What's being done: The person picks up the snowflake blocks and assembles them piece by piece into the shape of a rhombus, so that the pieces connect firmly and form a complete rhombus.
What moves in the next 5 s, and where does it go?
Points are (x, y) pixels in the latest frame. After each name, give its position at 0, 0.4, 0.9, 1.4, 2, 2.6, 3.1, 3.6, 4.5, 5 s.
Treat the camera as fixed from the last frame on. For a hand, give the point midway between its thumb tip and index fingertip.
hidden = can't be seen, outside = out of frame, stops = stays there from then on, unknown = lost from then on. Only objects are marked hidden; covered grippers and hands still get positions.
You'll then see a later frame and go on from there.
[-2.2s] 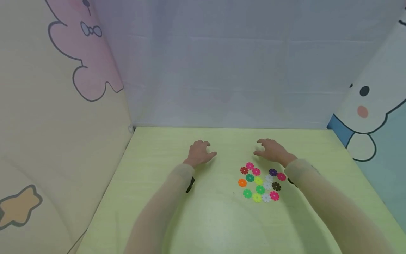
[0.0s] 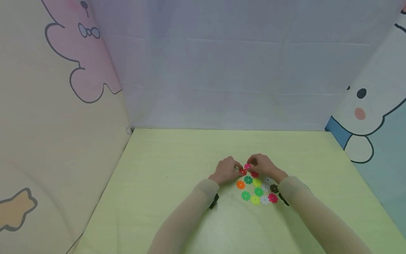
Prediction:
red snowflake block: (243, 172) (243, 172) (243, 171) (242, 170) (235, 166) (226, 164) (225, 164) (225, 165) stops
pink snowflake block: (248, 167) (248, 167) (249, 167) (250, 165) (250, 164) (241, 162) (235, 163) (232, 163) (229, 164) (228, 165)
left hand: (242, 172) (242, 172) (242, 171) (241, 169) (232, 166) (224, 162) (223, 163) stops
right hand: (246, 167) (247, 166) (247, 165) (249, 163) (249, 163) (241, 161) (235, 162) (232, 163) (229, 164) (228, 165)

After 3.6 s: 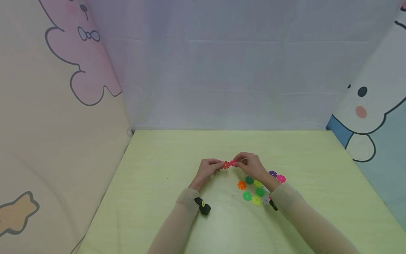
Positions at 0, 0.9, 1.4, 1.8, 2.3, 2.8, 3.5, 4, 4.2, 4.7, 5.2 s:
pink snowflake block: (233, 163) (230, 164) (228, 165) (228, 165) (229, 164) (229, 165) (226, 167) stops
right hand: (233, 163) (230, 164) (228, 166) (228, 165) (229, 163) (228, 163) (231, 165) (250, 165) (254, 165) (265, 167) (270, 174)

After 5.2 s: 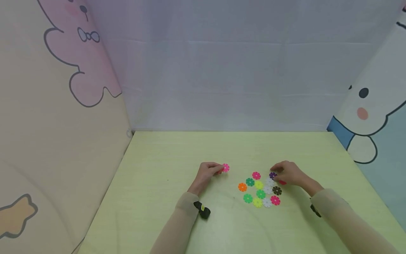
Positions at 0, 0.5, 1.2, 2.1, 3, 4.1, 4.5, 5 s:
purple snowflake block: (273, 176) (273, 174) (271, 171) (243, 165) (232, 166) (229, 167) stops
right hand: (271, 175) (271, 176) (269, 171) (242, 163) (233, 165) (230, 166) stops

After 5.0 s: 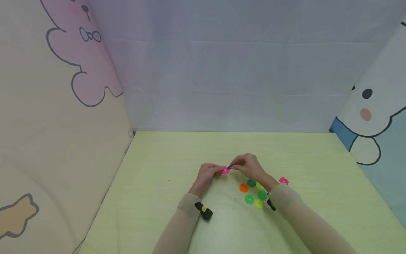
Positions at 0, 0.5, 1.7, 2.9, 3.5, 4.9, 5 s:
right hand: (229, 167) (230, 166) (227, 166) (259, 167) (276, 178) (280, 178) (279, 176)

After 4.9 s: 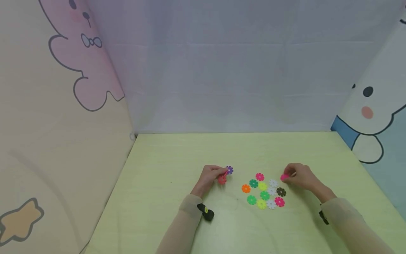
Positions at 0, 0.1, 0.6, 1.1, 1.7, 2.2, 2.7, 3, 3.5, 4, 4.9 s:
pink snowflake block: (285, 177) (283, 176) (269, 166) (256, 167) (240, 166) (236, 167) (234, 168) (233, 168) stops
right hand: (282, 178) (281, 176) (269, 166) (256, 165) (240, 165) (235, 166) (234, 166) (233, 166) stops

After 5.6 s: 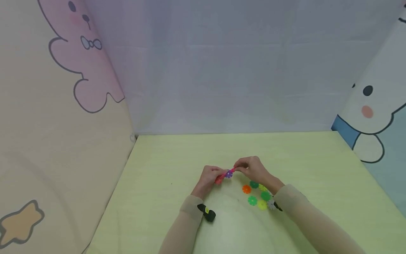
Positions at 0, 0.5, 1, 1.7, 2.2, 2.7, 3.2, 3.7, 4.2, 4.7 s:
red snowflake block: (218, 181) (218, 180) (218, 180) (217, 179) (218, 180) (219, 184) (219, 185) (221, 190) stops
right hand: (233, 169) (234, 169) (233, 170) (231, 171) (231, 170) (231, 170) (229, 169) (228, 169) (230, 168) (244, 168)

